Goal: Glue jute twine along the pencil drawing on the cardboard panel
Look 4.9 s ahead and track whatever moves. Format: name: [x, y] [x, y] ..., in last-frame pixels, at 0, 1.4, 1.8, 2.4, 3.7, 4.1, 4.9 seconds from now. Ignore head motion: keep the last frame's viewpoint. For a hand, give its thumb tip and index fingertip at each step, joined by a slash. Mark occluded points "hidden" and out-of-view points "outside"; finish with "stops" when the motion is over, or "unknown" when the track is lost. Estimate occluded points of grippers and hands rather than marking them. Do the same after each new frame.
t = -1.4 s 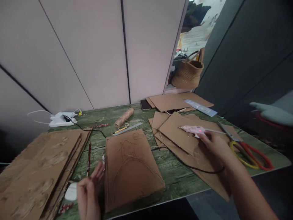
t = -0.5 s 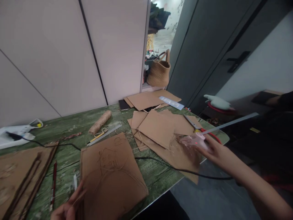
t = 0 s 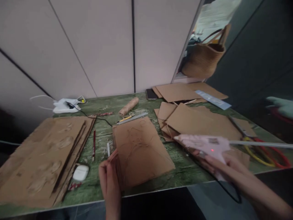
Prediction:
pink hot glue gun: [208, 147] [144, 173] [145, 171] [144, 169] [145, 164] [145, 161] [146, 155]
left hand: [111, 161]/[111, 165] [112, 163]/[117, 164] stops
right hand: [203, 154]/[205, 166] [143, 180]/[148, 187] [144, 175]/[155, 186] [142, 174]/[155, 183] [143, 170]/[150, 177] [143, 167]/[151, 172] [144, 161]/[156, 170]

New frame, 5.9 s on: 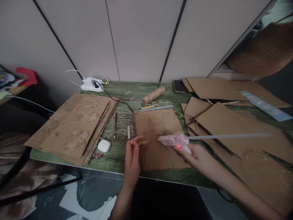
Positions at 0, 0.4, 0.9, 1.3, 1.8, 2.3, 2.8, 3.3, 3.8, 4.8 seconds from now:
pink hot glue gun: [176, 141] [176, 138] [202, 135] [222, 133] [247, 130] stops
cut strand of jute twine: [156, 137] [157, 137] [156, 138] [157, 139] [200, 151] [168, 152] [154, 158] [151, 162] [148, 163] [155, 163]
left hand: [137, 143]/[140, 147] [137, 144]/[140, 146] [134, 143]/[136, 144] [134, 139]/[131, 140] [176, 152]/[169, 154] [142, 169]/[141, 172] [150, 162]/[151, 162] [134, 170]/[137, 165] [139, 174]/[145, 169] [146, 170]/[149, 170]
right hand: [174, 146]/[184, 158] [172, 142]/[183, 152] unknown

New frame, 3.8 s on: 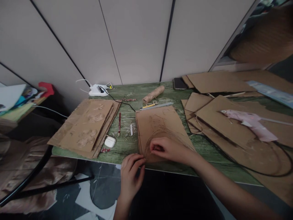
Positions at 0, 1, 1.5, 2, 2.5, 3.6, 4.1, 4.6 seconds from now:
cut strand of jute twine: [149, 155] [155, 155] [150, 155] [149, 154] [148, 153] [149, 151] [149, 149] [149, 147]
left hand: [141, 165]/[146, 160] [148, 161]/[151, 162] [124, 162]/[127, 165] [141, 165]/[147, 161] [143, 166]/[149, 161] [143, 165]/[149, 162] [143, 164]/[149, 162] [146, 158]/[150, 155]
right hand: [152, 152]/[154, 154] [158, 152]/[158, 153] [153, 155]/[154, 157] [152, 152]/[153, 154] [152, 153]/[152, 154] [155, 147]/[153, 148] [152, 144]/[153, 147] [152, 145]/[152, 145]

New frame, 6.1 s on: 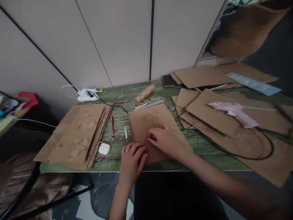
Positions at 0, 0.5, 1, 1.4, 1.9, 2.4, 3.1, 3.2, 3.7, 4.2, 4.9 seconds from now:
pink hot glue gun: [234, 111] [234, 111] [234, 111] [234, 111] [234, 111] [234, 111] [234, 111] [234, 111] [234, 111] [227, 106] [217, 139]
cut strand of jute twine: [146, 141] [145, 141] [150, 136] [149, 136] [157, 130] [155, 130] [157, 129] [157, 127] [163, 127] [162, 127] [160, 129]
left hand: [144, 153]/[147, 148] [144, 153]/[146, 148] [143, 153]/[147, 143] [143, 153]/[147, 142] [148, 146]/[152, 138] [149, 142]/[152, 135] [149, 137]/[151, 133] [148, 133]/[149, 131] [159, 128]/[157, 129] [156, 128]/[157, 130] [156, 117]/[155, 123]
right hand: [150, 137]/[151, 140] [149, 140]/[150, 138] [155, 131]/[156, 135] [154, 132]/[155, 134] [164, 127]/[163, 130] [160, 125]/[160, 128] [162, 126]/[162, 127] [163, 126]/[162, 127] [197, 115]/[193, 113] [234, 109]/[232, 111] [215, 145]/[216, 154]

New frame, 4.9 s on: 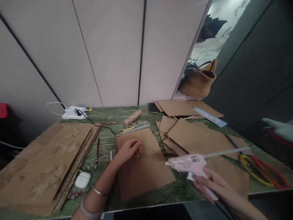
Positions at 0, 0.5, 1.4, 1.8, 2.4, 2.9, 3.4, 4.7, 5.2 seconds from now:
pink hot glue gun: [192, 166] [161, 160] [157, 158] [161, 157] [159, 158] [162, 160] [167, 164] [190, 182] hidden
cut strand of jute twine: [146, 155] [140, 145] [142, 145] [142, 145] [143, 144] [144, 146] [144, 147] [150, 156] [151, 156]
left hand: [143, 142]/[142, 148] [139, 137]/[140, 142] [140, 137]/[141, 143] [140, 138]/[142, 144] [141, 139]/[142, 144] [143, 140]/[144, 147] [143, 142]/[144, 148] stops
right hand: [191, 172]/[194, 182] [158, 164]/[163, 173] [154, 163]/[160, 170] [159, 162]/[162, 168] [156, 159]/[159, 170] [159, 162]/[166, 175] [162, 167]/[163, 170] [187, 188]/[204, 205] unknown

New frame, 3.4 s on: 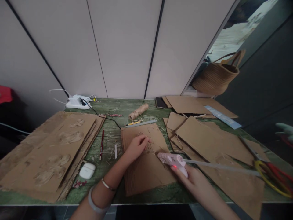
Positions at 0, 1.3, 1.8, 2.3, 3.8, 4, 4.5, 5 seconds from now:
pink hot glue gun: [174, 162] [195, 182] hidden hidden [229, 143] stops
cut strand of jute twine: [151, 143] [157, 153] [159, 153] [159, 152] [159, 155] [159, 154] [146, 150] [147, 150]
left hand: [151, 138]/[151, 144] [152, 137]/[150, 143] [153, 138]/[151, 143] [154, 139]/[154, 140] [143, 154]/[143, 153] stops
right hand: [171, 166]/[169, 168] [196, 190]/[213, 209] unknown

